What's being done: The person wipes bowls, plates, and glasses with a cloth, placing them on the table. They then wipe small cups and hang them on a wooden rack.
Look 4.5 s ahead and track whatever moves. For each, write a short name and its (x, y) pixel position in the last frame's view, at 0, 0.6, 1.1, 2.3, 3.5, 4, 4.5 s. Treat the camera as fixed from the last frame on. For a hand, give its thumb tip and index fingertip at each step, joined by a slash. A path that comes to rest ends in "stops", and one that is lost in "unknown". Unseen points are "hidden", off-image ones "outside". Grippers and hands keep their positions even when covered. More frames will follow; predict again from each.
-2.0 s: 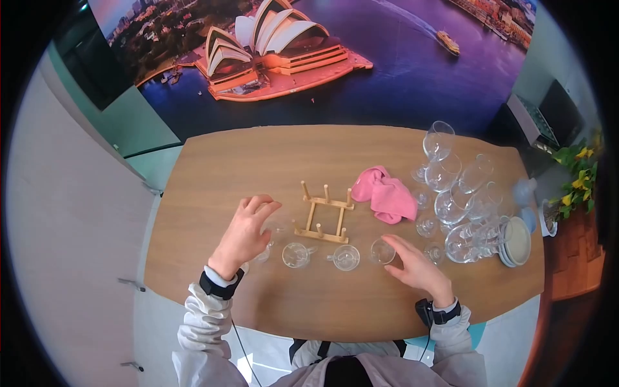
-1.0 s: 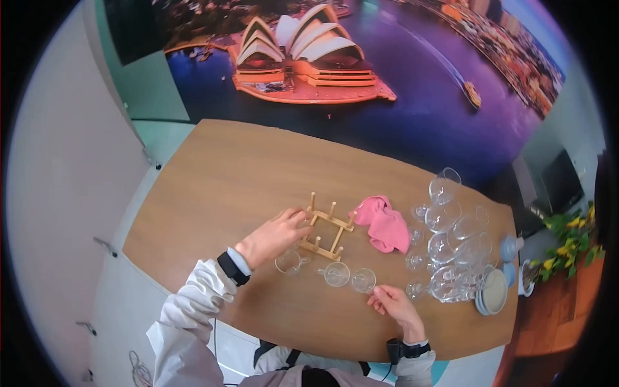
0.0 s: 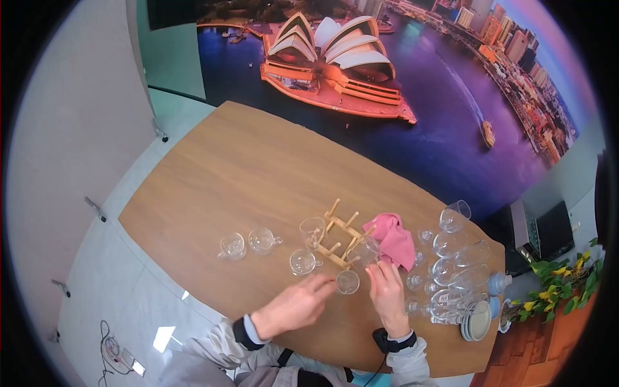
small clear glass cup: (368, 252) (358, 256) (359, 258) hidden (354, 256) stops
small clear glass cup: (347, 282) (346, 286) (336, 295) (346, 266) (330, 248) stops
small clear glass cup: (303, 261) (303, 261) (303, 261) (303, 261) (303, 261) (298, 269) (333, 280)
left hand: (322, 300)/(335, 282) (345, 302)/(337, 275) (344, 310)/(330, 292) (322, 255)/(351, 263) (295, 283)/(284, 257) (306, 280)/(292, 258) (319, 277)/(331, 284)
right hand: (370, 272)/(372, 267) (362, 274)/(363, 269) (365, 281)/(368, 269) (339, 281)/(358, 253) (334, 284)/(338, 273) (309, 299)/(318, 277) (331, 297)/(345, 273)

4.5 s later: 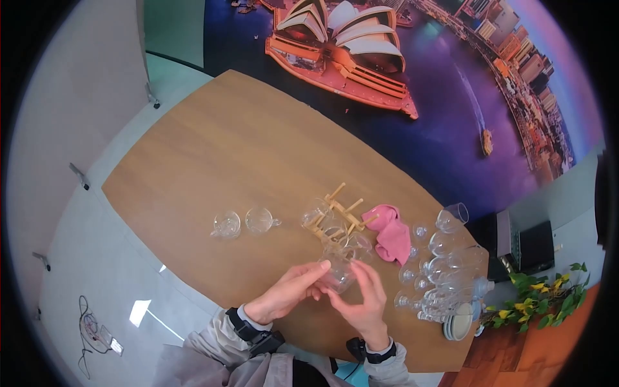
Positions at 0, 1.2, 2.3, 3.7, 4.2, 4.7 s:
small clear glass cup: (338, 270) (375, 216) hidden (373, 220) stops
small clear glass cup: (258, 220) (281, 228) (371, 201) (357, 205) stops
small clear glass cup: (226, 224) (226, 224) (228, 225) (291, 275) (296, 251) (330, 213)
left hand: (324, 265)/(334, 273) (284, 241)/(268, 213) (237, 238)/(221, 205) (289, 239)/(305, 267) (270, 220)/(299, 238) (278, 201)/(306, 229)
right hand: (333, 288)/(353, 263) (375, 241)/(389, 221) (363, 206)/(373, 182) (306, 288)/(287, 260) (293, 272)/(305, 227) (319, 222)/(323, 187)

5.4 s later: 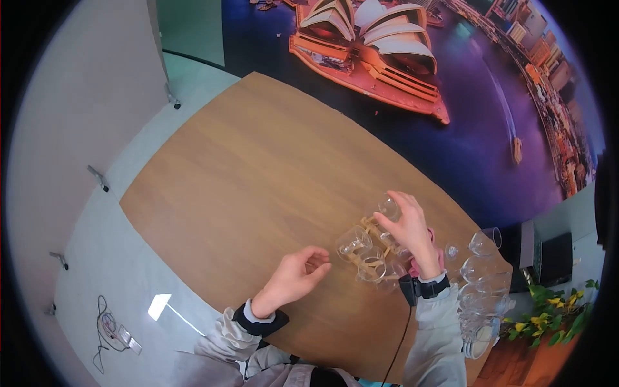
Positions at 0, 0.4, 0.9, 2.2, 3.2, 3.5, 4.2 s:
left hand: (329, 266)/(326, 257) (343, 264)/(340, 246) (355, 290)/(349, 278) (346, 261)/(339, 255) (332, 263)/(335, 236) (341, 263)/(347, 246) (338, 262)/(338, 246)
right hand: (380, 214)/(392, 192) (392, 224)/(406, 199) (404, 294)/(411, 283) (384, 307)/(387, 302) (398, 329)/(402, 320) (413, 350)/(416, 343) (413, 314)/(425, 299)

